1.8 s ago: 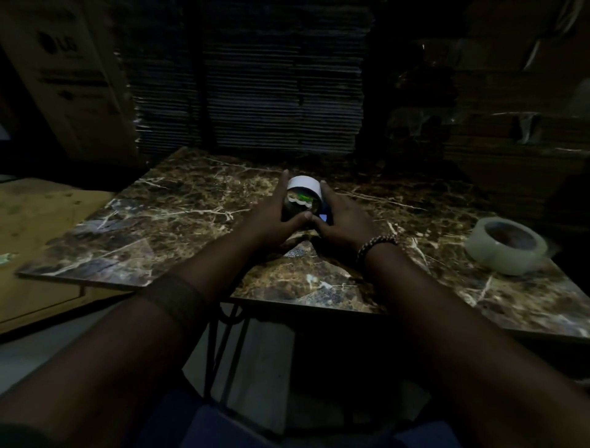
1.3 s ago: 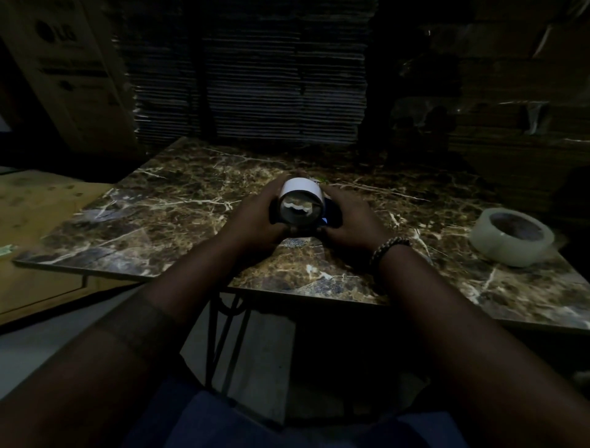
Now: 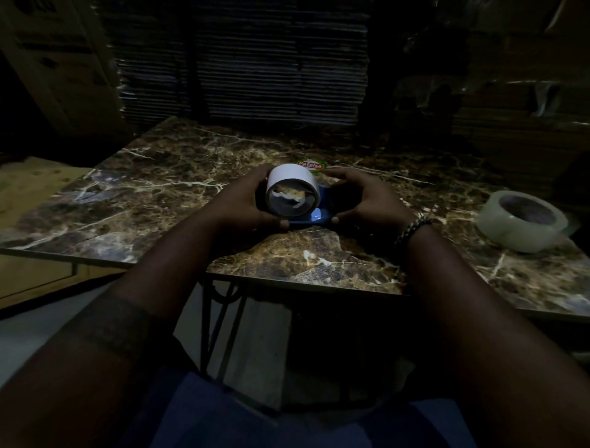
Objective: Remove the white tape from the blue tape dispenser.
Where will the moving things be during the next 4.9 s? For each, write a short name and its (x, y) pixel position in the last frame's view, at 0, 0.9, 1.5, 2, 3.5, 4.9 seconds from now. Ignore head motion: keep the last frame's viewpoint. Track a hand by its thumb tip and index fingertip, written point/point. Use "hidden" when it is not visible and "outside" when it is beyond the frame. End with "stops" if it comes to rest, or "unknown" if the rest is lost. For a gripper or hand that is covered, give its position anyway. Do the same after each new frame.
blue tape dispenser: (302, 209) (309, 222) (313, 227) (313, 227) (309, 224) (313, 216)
white tape roll: (292, 189) (310, 200) (314, 200) (314, 201) (323, 197) (348, 195)
left hand: (286, 230)/(284, 177) (273, 238)/(290, 198) (278, 234)/(292, 203) (296, 222)/(296, 178) (301, 235)/(310, 178) (301, 236)/(310, 178)
right hand: (337, 224)/(326, 176) (334, 213)/(335, 199) (330, 215)/(331, 198) (341, 173)/(341, 167) (317, 219)/(317, 170) (344, 221)/(338, 174)

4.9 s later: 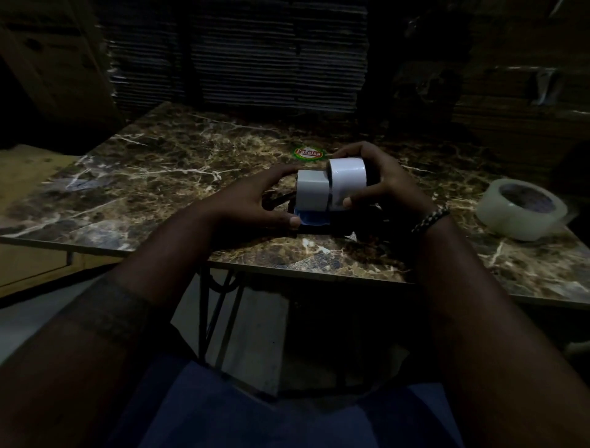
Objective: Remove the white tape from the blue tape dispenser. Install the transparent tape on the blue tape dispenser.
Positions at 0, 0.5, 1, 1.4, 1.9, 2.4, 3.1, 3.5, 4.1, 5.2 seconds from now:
white tape roll: (348, 182) (369, 165) (357, 142) (337, 153) (347, 150) stops
transparent tape roll: (521, 209) (521, 209) (521, 209) (521, 209) (521, 209) (521, 209) (521, 209) (524, 193) (512, 193) (356, 131)
left hand: (300, 224)/(309, 165) (302, 220)/(309, 160) (298, 223)/(307, 164) (298, 223)/(306, 166) (304, 181)/(300, 144) (396, 178)/(387, 122) (513, 226)/(488, 170) (512, 234)/(502, 178) (508, 232)/(491, 176) (345, 164)/(335, 116)
right hand: (343, 209)/(338, 161) (355, 178)/(383, 144) (351, 151)/(373, 125) (328, 155)/(337, 141) (328, 147)/(340, 119) (378, 163)/(372, 145) (482, 195)/(498, 168) (494, 196)/(505, 178) (483, 198)/(508, 168) (340, 169)/(358, 112)

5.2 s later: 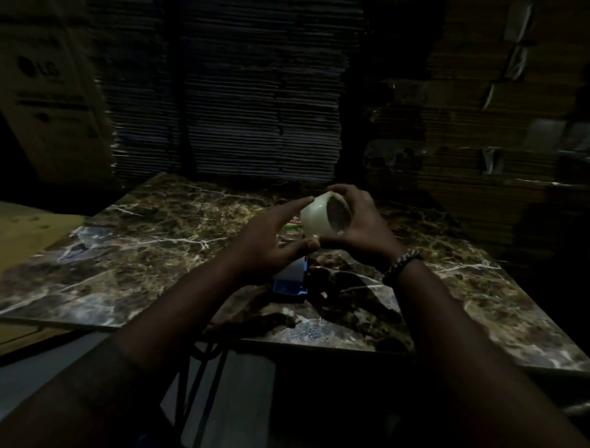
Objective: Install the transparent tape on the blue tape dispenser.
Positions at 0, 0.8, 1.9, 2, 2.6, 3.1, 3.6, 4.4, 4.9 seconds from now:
transparent tape roll: (325, 215) (325, 234) (316, 258) (317, 258) (317, 256) (320, 252) (324, 255) (341, 259) (334, 246)
left hand: (318, 242)/(310, 199) (291, 283)/(290, 229) (289, 277)/(292, 234) (290, 276)/(292, 234) (291, 276)/(292, 235) (290, 277)/(291, 236) (296, 277)/(293, 225) (314, 276)/(313, 236) (314, 272)/(304, 240)
right hand: (316, 242)/(330, 193) (317, 266)/(339, 206) (306, 289)/(321, 224) (310, 288)/(323, 224) (320, 280)/(332, 224) (320, 279)/(334, 219) (340, 257)/(344, 207) (349, 238)/(386, 188) (360, 218)/(356, 206)

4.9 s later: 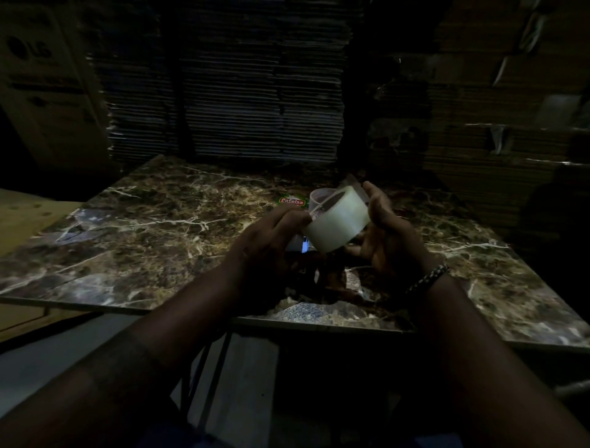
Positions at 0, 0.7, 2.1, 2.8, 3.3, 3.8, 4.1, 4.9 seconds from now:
blue tape dispenser: (300, 246) (290, 247) (290, 243) (296, 266) (294, 266) (295, 266) (306, 243) (306, 238)
transparent tape roll: (337, 220) (328, 227) (318, 231) (302, 232) (295, 231) (290, 227) stops
left hand: (316, 250)/(306, 218) (303, 263)/(296, 209) (300, 249)/(291, 204) (291, 263)/(281, 188) (290, 265)/(275, 182) (303, 260)/(269, 185) (305, 262)/(293, 206) (304, 258)/(294, 204)
right hand: (364, 193)/(360, 183) (340, 212)/(346, 196) (328, 209)/(330, 204) (308, 207)/(315, 207) (305, 212)/(315, 204) (298, 222)/(315, 204) (316, 202)/(321, 201) (292, 193)/(297, 200)

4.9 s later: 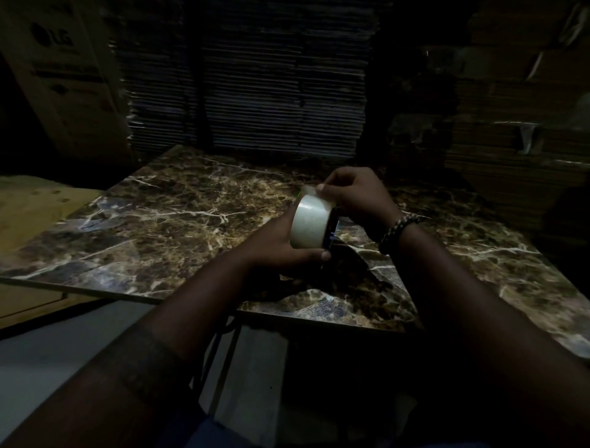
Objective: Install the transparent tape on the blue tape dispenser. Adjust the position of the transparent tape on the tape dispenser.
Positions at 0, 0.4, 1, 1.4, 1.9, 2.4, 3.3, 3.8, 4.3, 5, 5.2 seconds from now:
left hand: (327, 255)/(318, 200) (326, 252)/(312, 193) (323, 239)/(299, 197) (311, 235)/(293, 195) (299, 223)/(288, 194) (297, 233)/(287, 204) (308, 249)/(296, 207) (296, 247)/(291, 205) (294, 246)/(289, 207) (304, 245)/(290, 202) (306, 245)/(291, 201)
right hand: (316, 188)/(321, 195) (322, 189)/(325, 195) (340, 196)/(346, 201) (348, 205)/(353, 210) (351, 216)/(353, 220) (352, 216)/(354, 224) (358, 225)/(359, 224) (371, 232)/(375, 237) (367, 237)/(369, 241) (360, 233)/(358, 235) (361, 231)/(362, 238)

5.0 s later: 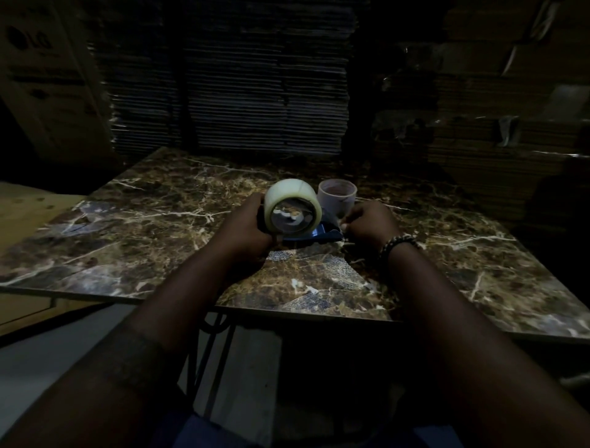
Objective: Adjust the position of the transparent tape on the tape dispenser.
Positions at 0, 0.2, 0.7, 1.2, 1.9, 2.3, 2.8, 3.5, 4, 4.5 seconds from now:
left hand: (289, 241)/(275, 199) (291, 241)/(275, 198) (292, 238)/(274, 203) (284, 239)/(266, 205) (282, 236)/(268, 204) (278, 239)/(267, 204) (279, 238)/(266, 205) (286, 242)/(267, 201) (291, 238)/(265, 187) (305, 236)/(271, 176)
right hand: (345, 227)/(343, 229) (345, 225)/(346, 232) (344, 233)/(341, 228) (343, 236)/(342, 234) (355, 223)/(350, 229) (343, 231)/(340, 227) (342, 227)/(343, 228) (360, 223)/(351, 228) (349, 212)/(348, 223) (315, 202)/(322, 199)

